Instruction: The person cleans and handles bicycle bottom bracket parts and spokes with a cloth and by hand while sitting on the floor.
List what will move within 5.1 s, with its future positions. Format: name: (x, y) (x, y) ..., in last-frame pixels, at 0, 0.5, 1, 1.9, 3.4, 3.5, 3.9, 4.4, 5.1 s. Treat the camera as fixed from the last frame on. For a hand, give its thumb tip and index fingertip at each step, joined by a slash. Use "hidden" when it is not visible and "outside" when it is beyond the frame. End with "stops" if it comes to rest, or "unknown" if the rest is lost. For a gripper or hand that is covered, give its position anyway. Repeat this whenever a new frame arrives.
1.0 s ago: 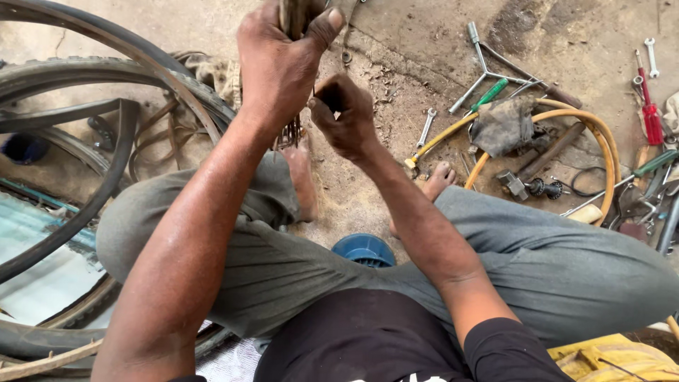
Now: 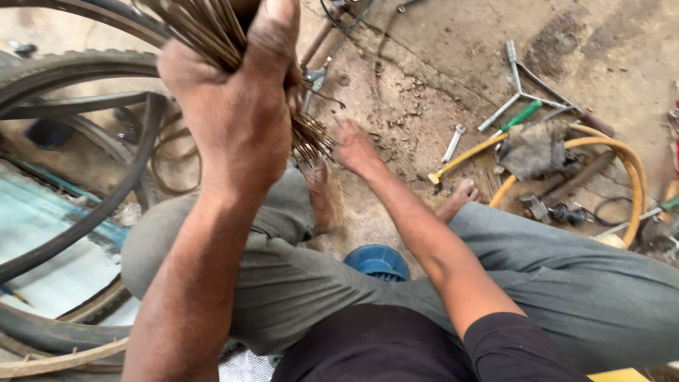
bundle of metal spokes: (255, 80) (253, 50) (245, 59) (261, 59) hidden hidden (375, 65) stops
left hand: (280, 8)/(298, 45) outside outside/(286, 1) outside/(300, 1) unknown
right hand: (340, 146)/(333, 127) (375, 133)/(364, 133) (345, 171)/(343, 172) (432, 103)/(433, 102) (430, 167)/(422, 161) (423, 175)/(419, 168) (405, 152)/(405, 147) (450, 185)/(450, 177) (397, 130)/(406, 118)

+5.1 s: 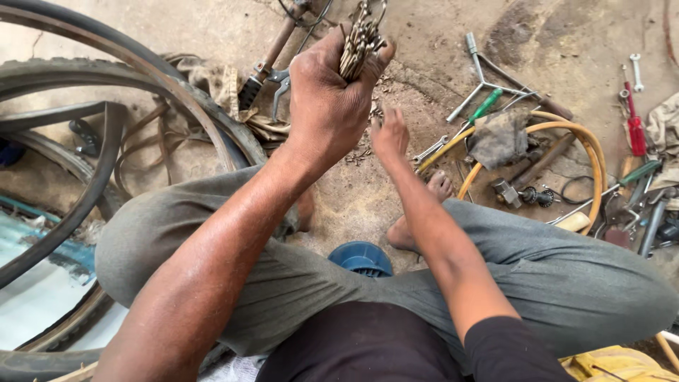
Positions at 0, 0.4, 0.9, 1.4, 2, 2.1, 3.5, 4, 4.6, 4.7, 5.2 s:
bundle of metal spokes: (359, 55) (342, 52) (305, 41) (302, 43) (293, 51) (288, 45) (327, 108) stops
clear plastic scrap: (376, 110) (471, 63) (511, 74) stops
pile of small spoke nipples: (363, 149) (363, 149) (363, 149) (363, 149) (363, 127) (357, 126) (369, 118) (361, 127) (352, 139) (351, 142) (349, 144)
left hand: (389, 44)/(371, 59) (374, 39)/(360, 61) outside/(358, 10) (353, 4)/(352, 15) (351, 12)/(348, 22) (350, 9)/(348, 19) (331, 84)/(326, 89) (334, 93)/(321, 77) (337, 114)/(334, 115) (338, 125)/(337, 127) (337, 117)/(342, 125)
right hand: (376, 124)/(383, 112) (413, 77)/(415, 72) (357, 82)/(360, 74) (356, 80)/(355, 74) (365, 106)/(373, 82) (353, 116)/(357, 83) (383, 103)/(385, 101) (347, 148)/(343, 120) (357, 151)/(344, 130) (369, 154)/(350, 136) (375, 158)/(371, 157)

